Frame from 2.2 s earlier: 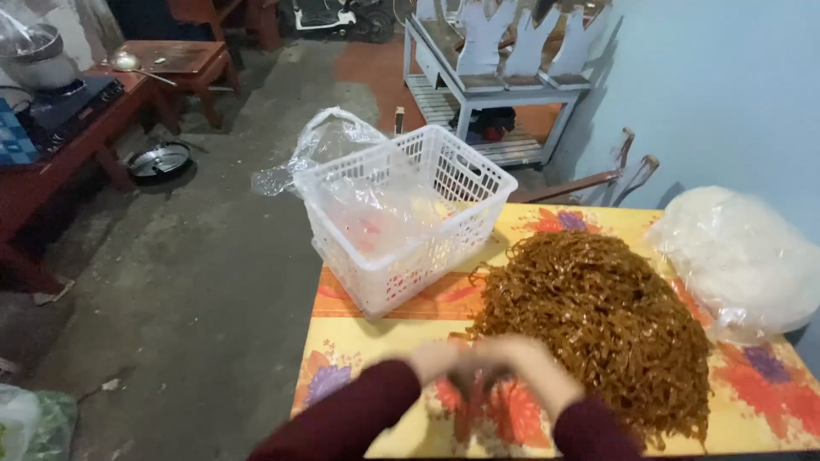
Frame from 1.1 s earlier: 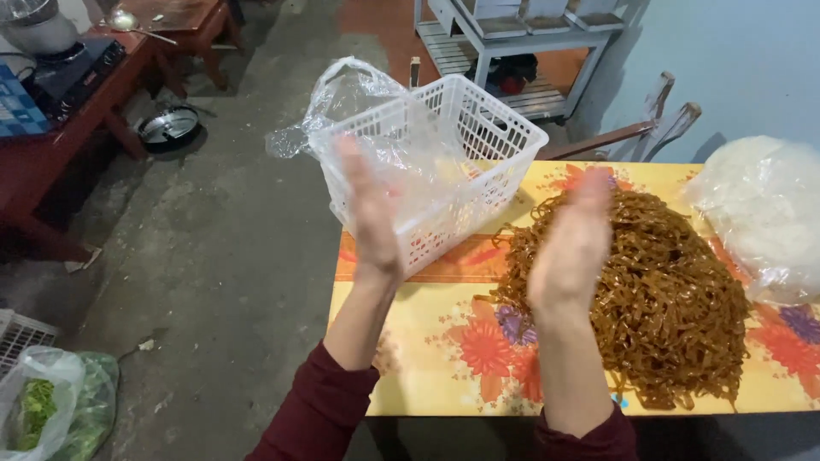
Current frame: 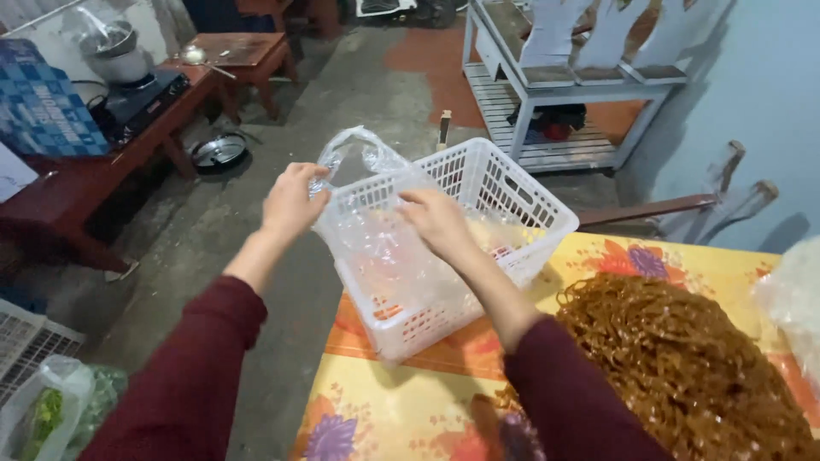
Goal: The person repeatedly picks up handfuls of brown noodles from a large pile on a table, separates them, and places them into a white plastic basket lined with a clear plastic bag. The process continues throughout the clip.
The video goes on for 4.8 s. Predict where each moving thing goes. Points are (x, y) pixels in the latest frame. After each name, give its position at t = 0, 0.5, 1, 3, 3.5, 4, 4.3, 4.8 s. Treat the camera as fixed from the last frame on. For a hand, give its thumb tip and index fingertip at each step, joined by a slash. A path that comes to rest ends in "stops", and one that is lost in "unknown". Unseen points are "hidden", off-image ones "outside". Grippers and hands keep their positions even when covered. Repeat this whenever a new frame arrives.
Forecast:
white plastic basket: (446, 246) (445, 233) (445, 259) hidden (478, 296) stops
clear plastic bag: (378, 230) (379, 251) (398, 284) hidden (485, 343) stops
left hand: (330, 196)/(328, 172) (337, 189)/(336, 168) (342, 266)/(319, 270) unknown
right hand: (393, 214)/(394, 199) (375, 349)/(355, 318) (471, 356)/(508, 328) unknown

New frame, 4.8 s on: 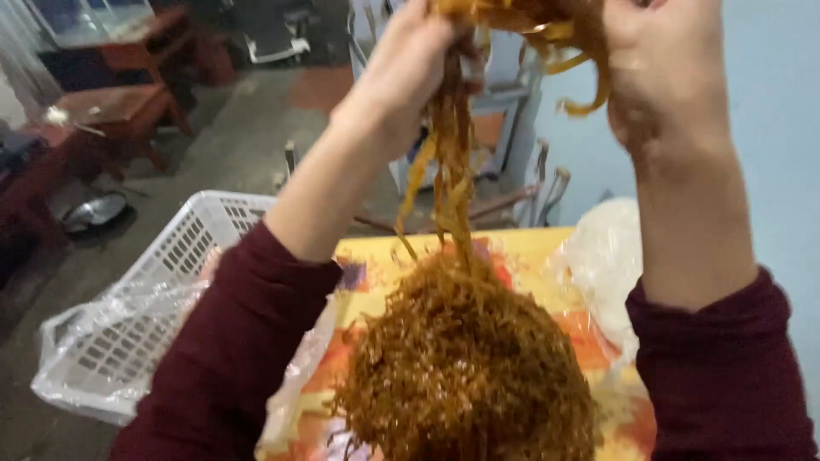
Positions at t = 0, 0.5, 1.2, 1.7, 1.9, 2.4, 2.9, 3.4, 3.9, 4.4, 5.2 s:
handful of brown noodles: (493, 32) (434, 251) (408, 315) (383, 326) (394, 324) (447, 329) (403, 310) (402, 286) (405, 295) (381, 305) (392, 302)
left hand: (478, 47)/(496, 20) (421, 231)/(434, 224) (394, 305)/(392, 305) (395, 328)/(399, 326) (386, 318)/(400, 323) (427, 329)/(432, 312) (397, 313)/(382, 291) (407, 310)/(397, 273) (410, 315)/(399, 281) (396, 339)/(387, 317) (403, 312)/(402, 308)
right hand: outside (399, 334)/(396, 322) (416, 364)/(411, 367) (401, 336)/(385, 324) (400, 346)/(408, 301) (464, 329)/(464, 320) (450, 360)/(461, 323) (406, 286)/(399, 280) (413, 348)/(420, 288) (383, 290)/(376, 287) (399, 329)/(399, 301)

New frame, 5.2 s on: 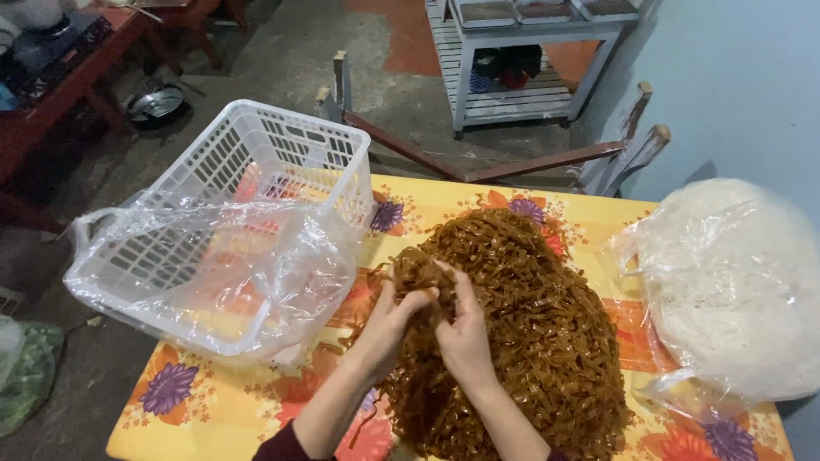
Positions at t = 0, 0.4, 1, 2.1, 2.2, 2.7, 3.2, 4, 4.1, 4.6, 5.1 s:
handful of brown noodles: (420, 279) (422, 307) (416, 294) (373, 303) (355, 296) (93, 205) (212, 297) stops
handful of brown noodles: hidden hidden hidden hidden hidden hidden hidden (546, 56) (489, 165) (349, 197) (427, 221)
left hand: (432, 289)/(432, 281) (410, 343)/(411, 279) (408, 307)/(402, 291) (370, 331)/(363, 275) (352, 324)/(354, 266) (112, 229)/(156, 177) (215, 297)/(233, 274) (508, 114)/(547, 43) (463, 177)/(511, 128) (310, 170)/(350, 157) (383, 253)/(390, 240)
right hand: (425, 302)/(430, 270) (461, 292)/(451, 285) (432, 314)/(440, 273) (452, 331)/(448, 316) (453, 329)/(450, 317) (414, 366)/(433, 306) (472, 332)/(463, 319) (581, 61)/outside (524, 220)/(559, 106) (404, 317)/(397, 316) (441, 216)/(423, 215)

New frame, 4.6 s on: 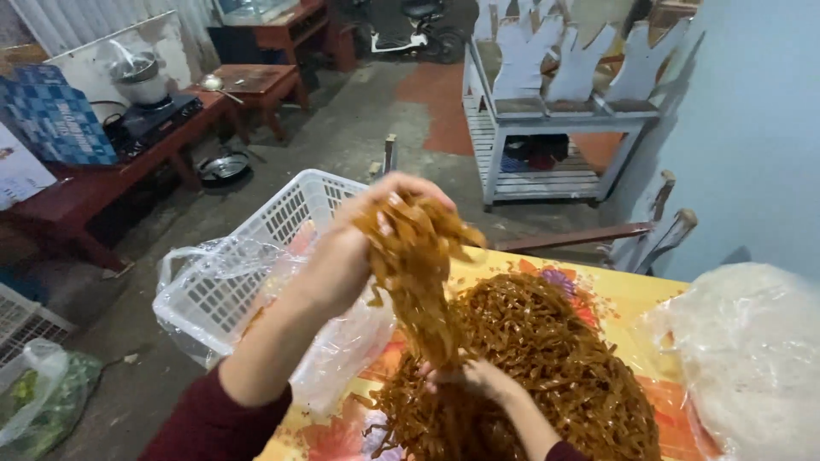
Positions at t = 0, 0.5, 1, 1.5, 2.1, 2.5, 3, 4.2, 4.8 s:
handful of brown noodles: (413, 250) (475, 269) (428, 331) (431, 341) (475, 357) (477, 321) (435, 173) (461, 328) (443, 354)
left hand: (406, 223)/(439, 216) (433, 301)/(440, 290) (439, 302)/(443, 297) (432, 367)/(425, 370) (465, 350)/(472, 339) (475, 338)/(464, 310) (421, 207)/(433, 161) (433, 376)/(437, 344) (427, 351)/(433, 339)
right hand: (444, 366)/(436, 365) (490, 270)/(474, 268) (483, 378)/(473, 364) (454, 375)/(442, 363) (478, 375)/(473, 368) (472, 353)/(478, 318) (499, 323)/(519, 243) (472, 306)/(465, 291) (484, 371)/(467, 364)

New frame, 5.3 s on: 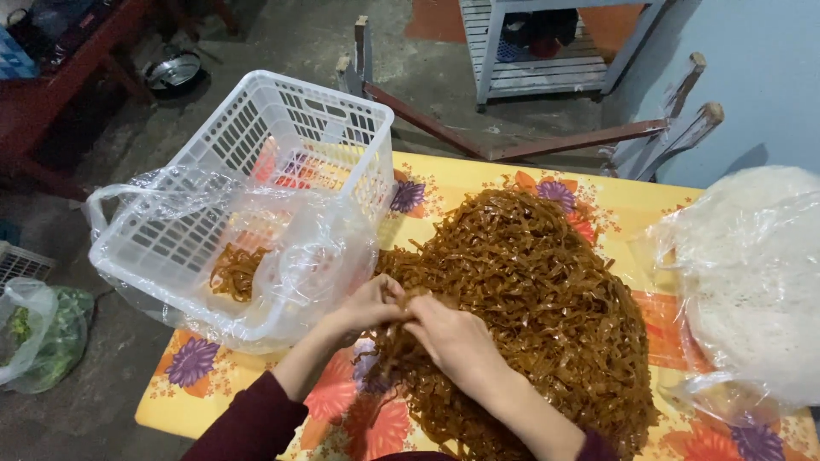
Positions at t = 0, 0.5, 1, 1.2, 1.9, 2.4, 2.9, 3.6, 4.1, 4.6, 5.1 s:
handful of brown noodles: (404, 320) (436, 327) (377, 290) (332, 308) (238, 222) (246, 242) stops
handful of brown noodles: hidden hidden hidden hidden hidden hidden outside (432, 248) (436, 280) (420, 299) (434, 295)
left hand: (410, 321)/(405, 307) (420, 320)/(432, 310) (359, 325)/(353, 276) (247, 362)/(286, 271) (243, 225)/(224, 208) (247, 235)/(227, 234) (668, 151)/outside (389, 255)/(444, 230) (423, 277)/(421, 259) (419, 327)/(415, 278) (425, 294)/(430, 274)
right hand: (412, 330)/(410, 319) (443, 348)/(436, 300) (390, 331)/(387, 275) (348, 281)/(343, 279) (236, 300)/(234, 293) (490, 300)/(482, 282) outside (387, 328)/(385, 301) (433, 340)/(432, 311) (452, 279)/(436, 270) (449, 343)/(450, 276)

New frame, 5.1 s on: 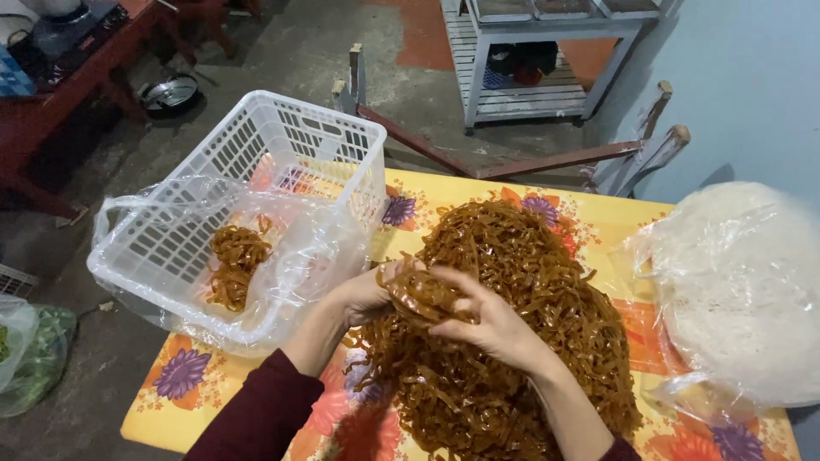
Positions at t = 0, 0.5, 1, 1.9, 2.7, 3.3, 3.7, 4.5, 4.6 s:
handful of brown noodles: (423, 295) (459, 264) (449, 248) (451, 244) (446, 265) (422, 271) (434, 328) (416, 299) (419, 308)
left hand: (415, 296)/(419, 278) (438, 293)/(439, 251) (459, 257)/(437, 223) (464, 270)/(440, 222) (463, 312)/(446, 249) (428, 280)/(404, 261) (412, 332)/(432, 295) (400, 296)/(418, 275) (405, 297)/(426, 290)
right hand: (436, 335)/(437, 273) (479, 286)/(477, 274) (476, 315)/(498, 264) (470, 252)/(461, 237) (435, 161)/(437, 176) (457, 309)/(446, 269) (446, 303)/(439, 305) (439, 312)/(446, 273) (438, 329)/(434, 274)

